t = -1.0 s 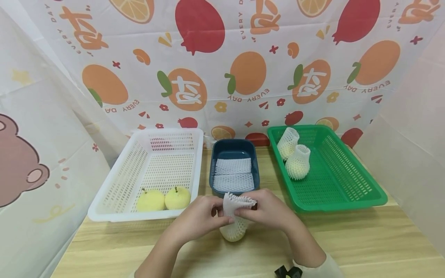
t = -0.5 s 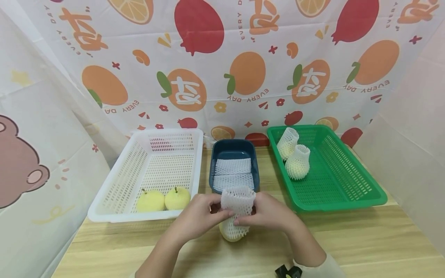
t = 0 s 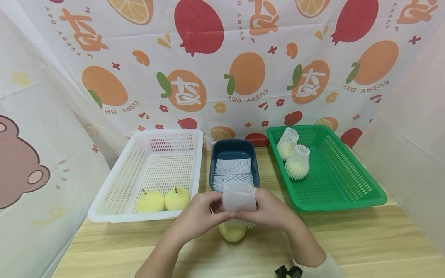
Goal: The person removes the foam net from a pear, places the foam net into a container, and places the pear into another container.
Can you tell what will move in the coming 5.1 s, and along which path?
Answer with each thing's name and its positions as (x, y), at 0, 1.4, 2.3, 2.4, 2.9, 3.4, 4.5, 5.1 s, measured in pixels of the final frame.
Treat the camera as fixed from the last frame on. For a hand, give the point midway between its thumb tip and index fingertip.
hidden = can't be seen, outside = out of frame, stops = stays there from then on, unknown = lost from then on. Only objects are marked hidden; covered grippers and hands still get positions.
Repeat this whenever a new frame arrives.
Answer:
white foam net: (239, 203) (231, 201) (225, 187) (227, 187) (234, 171) (231, 170) (231, 172) (232, 173)
left hand: (221, 215) (221, 201) (204, 185) (206, 184) (212, 175) (223, 183) stops
right hand: (220, 206) (216, 211) (227, 185) (228, 181) (234, 164) (230, 163) (225, 181) (226, 186)

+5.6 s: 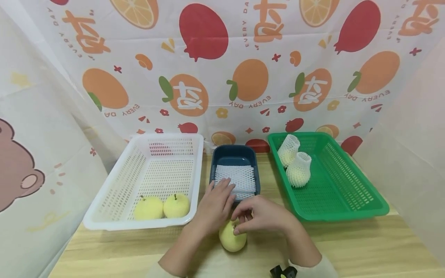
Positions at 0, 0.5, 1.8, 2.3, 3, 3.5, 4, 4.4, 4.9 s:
yellow pear: (232, 237) (233, 237) (244, 209) (242, 209) (242, 207) (237, 200) (236, 196) stops
left hand: (224, 191) (230, 195) (240, 205) (239, 204) (238, 203) (228, 189) (224, 187) stops
right hand: (222, 228) (222, 232) (236, 201) (236, 200) (239, 194) (231, 191) (225, 192) stops

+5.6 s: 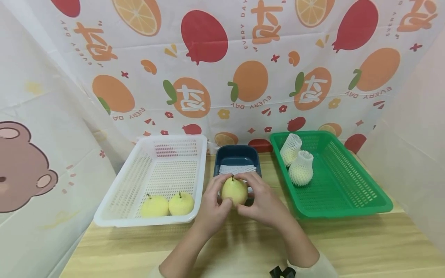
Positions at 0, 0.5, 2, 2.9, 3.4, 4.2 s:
yellow pear: (234, 192) (214, 194) (176, 175) hidden hidden (186, 185)
left hand: (220, 187) (196, 185) (169, 170) (169, 176) (169, 174) (172, 171)
right hand: (223, 192) (202, 194) (164, 175) (164, 180) (166, 178) (214, 156)

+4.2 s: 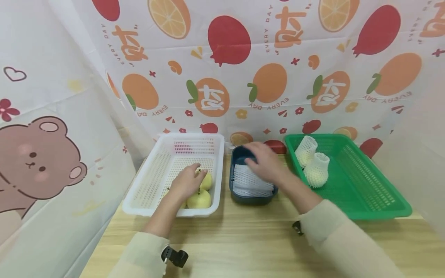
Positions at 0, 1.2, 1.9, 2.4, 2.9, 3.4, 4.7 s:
yellow pear: (316, 176) (318, 178) (326, 176) (312, 195) (298, 202) (268, 217) (251, 231)
white foam net: (317, 169) (319, 173) (327, 171) (314, 189) (301, 197) (274, 210) (250, 221)
left hand: (191, 167) (302, 212) (303, 196) (301, 187) (296, 199) (266, 215) (248, 217)
right hand: (233, 153) (309, 167) (317, 162) (304, 182) (287, 190) (258, 208) (241, 216)

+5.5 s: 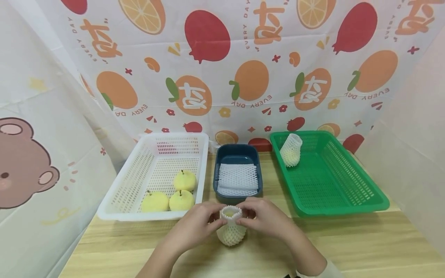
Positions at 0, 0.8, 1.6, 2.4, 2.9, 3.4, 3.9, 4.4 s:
white foam net: (231, 224) (231, 225) (232, 222) (232, 219) (232, 218) (231, 216) (233, 211) (232, 205)
left hand: (217, 219) (220, 216) (218, 226) (220, 219) (219, 219) (219, 215) (219, 211) (219, 209)
right hand: (223, 219) (220, 217) (222, 222) (222, 220) (222, 218) (221, 217) (223, 212) (222, 210)

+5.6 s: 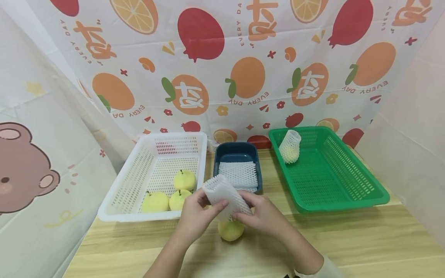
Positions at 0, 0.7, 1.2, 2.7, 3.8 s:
white foam net: (227, 197) (227, 189) (233, 166) (234, 161) (233, 160)
left hand: (213, 196) (205, 187) (209, 165) (230, 170) (230, 167)
right hand: (219, 206) (230, 191) (240, 162) (231, 157) (228, 157)

